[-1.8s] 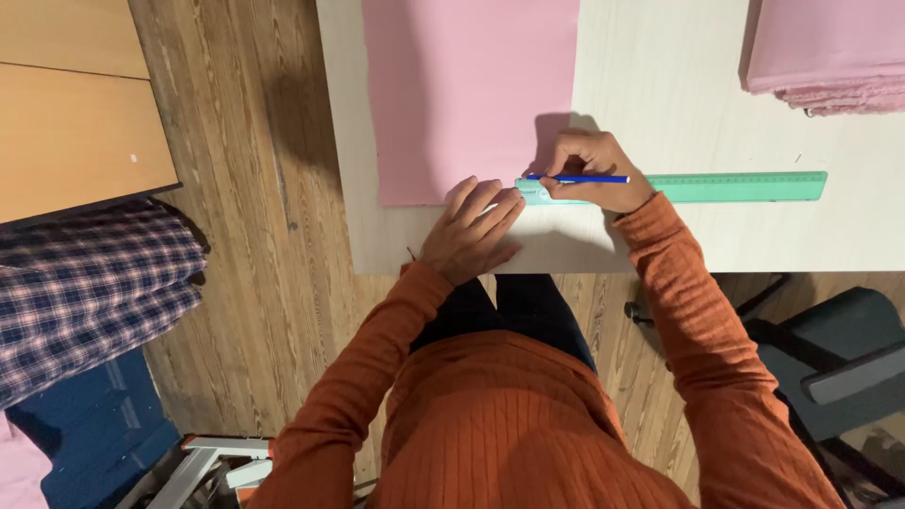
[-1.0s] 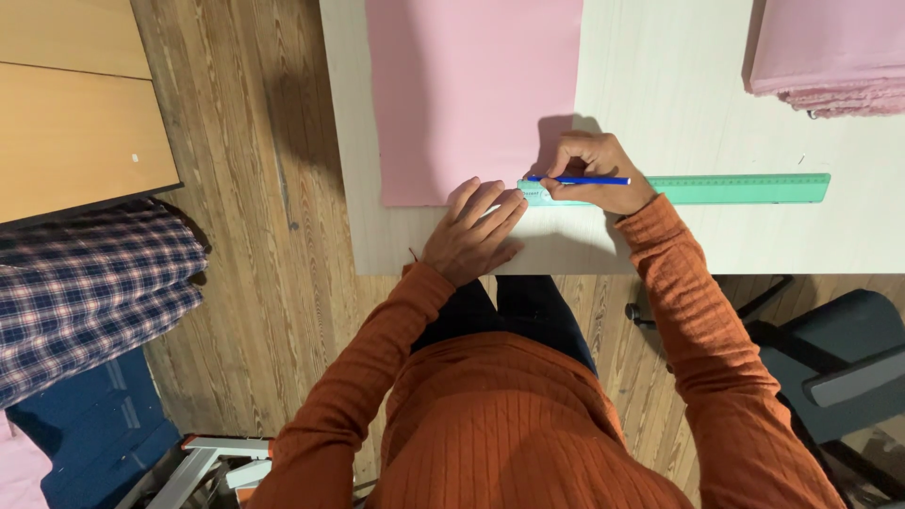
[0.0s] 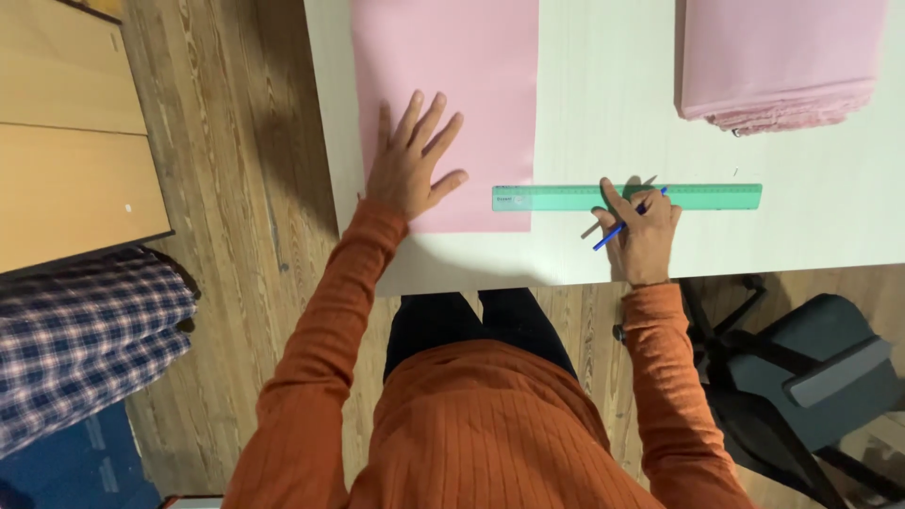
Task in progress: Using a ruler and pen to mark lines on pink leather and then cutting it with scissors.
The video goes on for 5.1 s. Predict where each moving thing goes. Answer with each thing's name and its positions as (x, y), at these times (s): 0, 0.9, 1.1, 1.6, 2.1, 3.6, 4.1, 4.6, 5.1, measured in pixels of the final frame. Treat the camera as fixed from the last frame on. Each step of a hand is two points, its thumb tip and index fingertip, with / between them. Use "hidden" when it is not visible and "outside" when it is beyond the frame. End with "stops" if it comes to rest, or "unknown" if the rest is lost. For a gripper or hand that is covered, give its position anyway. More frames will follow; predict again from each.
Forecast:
green plastic ruler: (626, 198) (601, 156) (600, 155) (600, 153) (599, 152) (599, 152) (599, 152) (599, 152) (587, 147)
blue pen: (631, 219) (595, 179) (593, 178) (596, 178) (603, 185) (514, 133) (514, 131) (585, 127) (607, 218)
pink leather sheet: (447, 105) (421, 198) (421, 194) (421, 194) (421, 194) (421, 194) (421, 194) (421, 194) (428, 146)
left hand: (471, 171)/(459, 114) (479, 213)/(477, 164) (478, 212)/(475, 164) (478, 210)/(478, 163) (477, 209)/(477, 162) (473, 208)/(470, 158) (473, 208)/(470, 158) (474, 206)/(470, 157) (487, 148)/(475, 92)
right hand: (587, 213)/(604, 182) (558, 165)/(571, 136) (557, 164)/(568, 135) (558, 162)/(572, 134) (604, 143)/(620, 145) (482, 140)/(500, 135) (482, 138)/(501, 134) (554, 107)/(547, 91) (612, 202)/(597, 151)

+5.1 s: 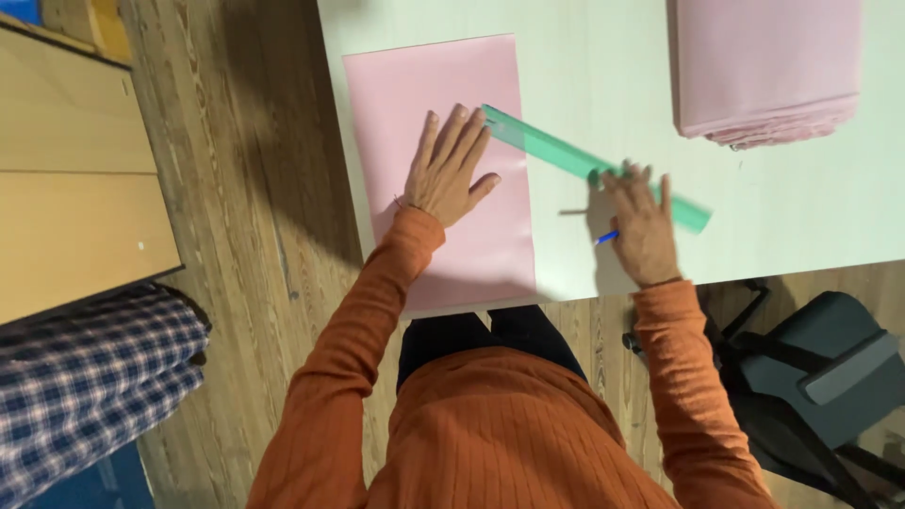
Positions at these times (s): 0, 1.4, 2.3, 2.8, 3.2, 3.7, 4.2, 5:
green plastic ruler: (594, 168) (474, 163) stops
blue pen: (618, 233) (552, 321) (553, 322) (553, 319) (554, 320) (538, 81) (504, 58) (542, 340)
left hand: (501, 175)/(488, 125) (478, 195)/(466, 117) (476, 211)/(468, 118) stops
right hand: (621, 217)/(604, 172) (537, 298)/(521, 272) (538, 299)/(521, 274) (539, 298)/(521, 272) (545, 298)/(523, 272) (524, 71)/(532, 61) (494, 53)/(504, 58) (515, 312)/(517, 287)

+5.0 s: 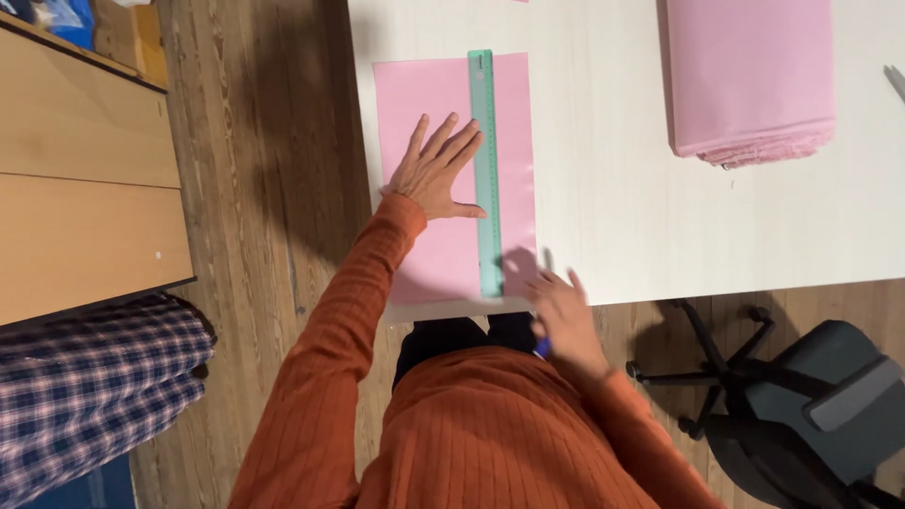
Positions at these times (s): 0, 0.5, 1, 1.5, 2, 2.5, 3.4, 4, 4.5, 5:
green plastic ruler: (486, 173) (530, 164) (575, 173) (575, 173) (575, 173) (575, 173) (585, 164) (546, 218) (542, 215) (610, 217)
blue pen: (544, 342) (574, 297) (564, 277) (698, 278) (892, 261) (781, 284) (636, 256) (672, 261) (642, 243) (658, 257)
pink leather sheet: (458, 181) (453, 181) (410, 183) (606, 170) (829, 194) (852, 191) (815, 206) stops
pink leather sheet: outside outside outside outside outside outside (474, 104) (496, 189) (495, 182) (475, 173)
left hand: (485, 216)/(480, 135) (474, 196)/(462, 137) (362, 204)/(345, 195) (518, 231)/(511, 208) (602, 120)/(612, 102) (476, 9)/outside (467, 225)/(470, 220) (511, 296)/(504, 273) (503, 270)/(506, 225) (482, 258)/(471, 211)
right hand: (519, 314)/(522, 292) (562, 286)/(540, 260) (550, 272)/(547, 246) (654, 260)/(668, 224) (857, 248)/(886, 222) (766, 268)/(775, 257) (608, 268)/(630, 257) (627, 260)/(625, 242) (582, 239)/(599, 206) (622, 232)/(621, 226)

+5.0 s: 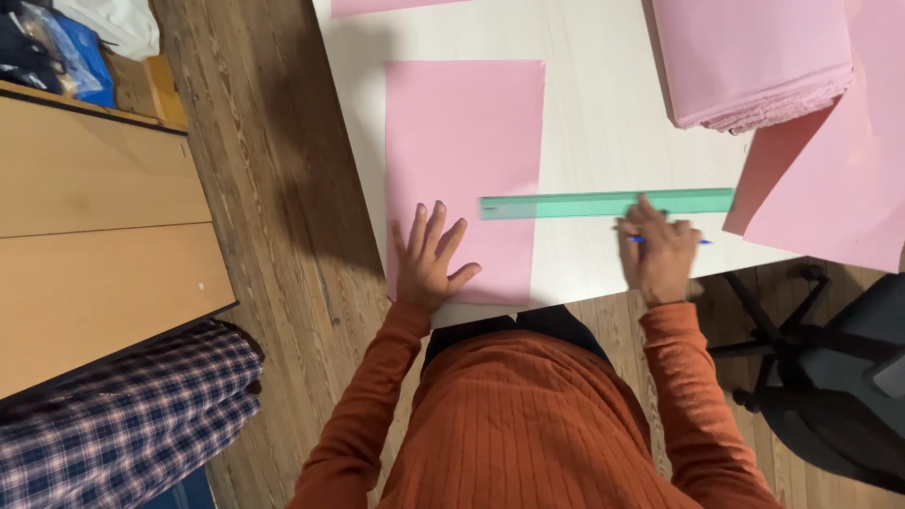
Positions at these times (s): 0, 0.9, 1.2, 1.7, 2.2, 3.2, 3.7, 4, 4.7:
green plastic ruler: (611, 205) (626, 202) (625, 200) (625, 200) (626, 245) (612, 243) stops
blue pen: (667, 240) (619, 237) (619, 237) (620, 237) (620, 272) (616, 267) stops
pink leather sheet: (462, 184) (457, 179) (459, 178) (459, 178) (451, 175) (440, 161) stops
left hand: (484, 265)/(466, 220) (533, 257)/(520, 217) (534, 257)/(519, 218) (534, 256)/(520, 218) (528, 277)/(499, 219) (523, 296)/(518, 263) stops
right hand: (626, 219)/(626, 212) (571, 228)/(574, 201) (570, 226)/(573, 201) (570, 226)/(575, 201) (571, 273)/(578, 250) (567, 263)/(569, 245) stops

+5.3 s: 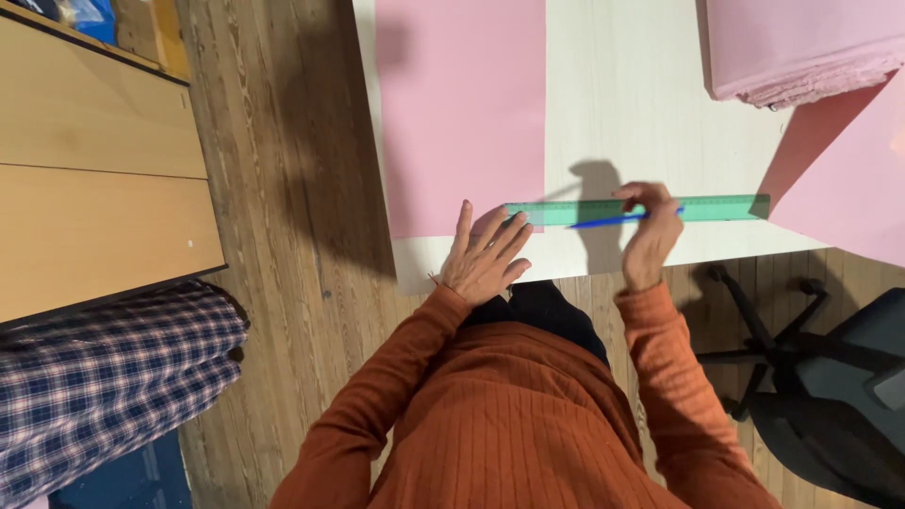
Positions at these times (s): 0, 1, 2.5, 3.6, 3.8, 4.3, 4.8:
green plastic ruler: (638, 211) (638, 211) (638, 211) (634, 144) (634, 143) (634, 130) (634, 132)
blue pen: (625, 218) (552, 198) (576, 182) (581, 203) stops
pink leather sheet: (462, 105) (462, 105) (462, 105) (460, 190) stops
left hand: (530, 262)/(529, 225) (530, 262)/(528, 226) (529, 261)/(529, 225) (499, 269)/(473, 220) (512, 204)/(505, 153) stops
right hand: (679, 204)/(621, 192) (519, 204)/(527, 196) (536, 175)/(540, 169) (578, 167)/(569, 144) (579, 167)/(570, 147) (582, 165)/(572, 137) (582, 162)/(573, 137)

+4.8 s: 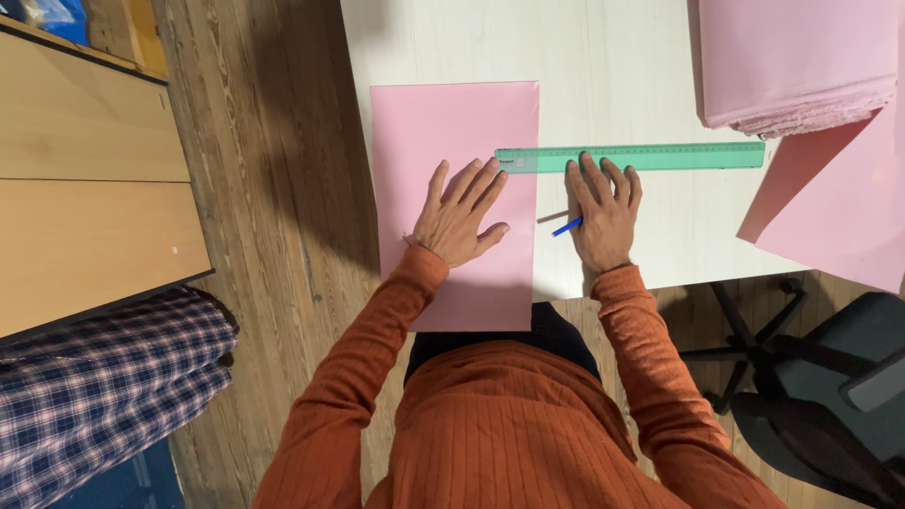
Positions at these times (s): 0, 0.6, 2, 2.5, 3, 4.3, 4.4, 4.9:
green plastic ruler: (629, 158) (630, 157) (630, 157) (630, 157) (621, 187) (505, 167) (498, 172) (499, 184)
blue pen: (575, 223) (600, 172) (546, 134) (604, 130) (606, 169) (563, 224) stops
pink leather sheet: (455, 208) (455, 208) (455, 208) (455, 208) (455, 208) (469, 186) stops
left hand: (506, 227)/(504, 174) (506, 226)/(503, 173) (505, 226)/(503, 173) (505, 228)/(502, 173) (504, 223)/(492, 164) (509, 212)/(504, 146) (499, 219)/(499, 151) (505, 232)/(498, 163)
right hand: (577, 186)/(568, 163) (567, 145)/(564, 143) (507, 149)/(513, 139) (579, 103)/(566, 103) (606, 203)/(614, 173) (552, 215)/(542, 181) (553, 216)/(543, 183) (546, 228)/(542, 188)

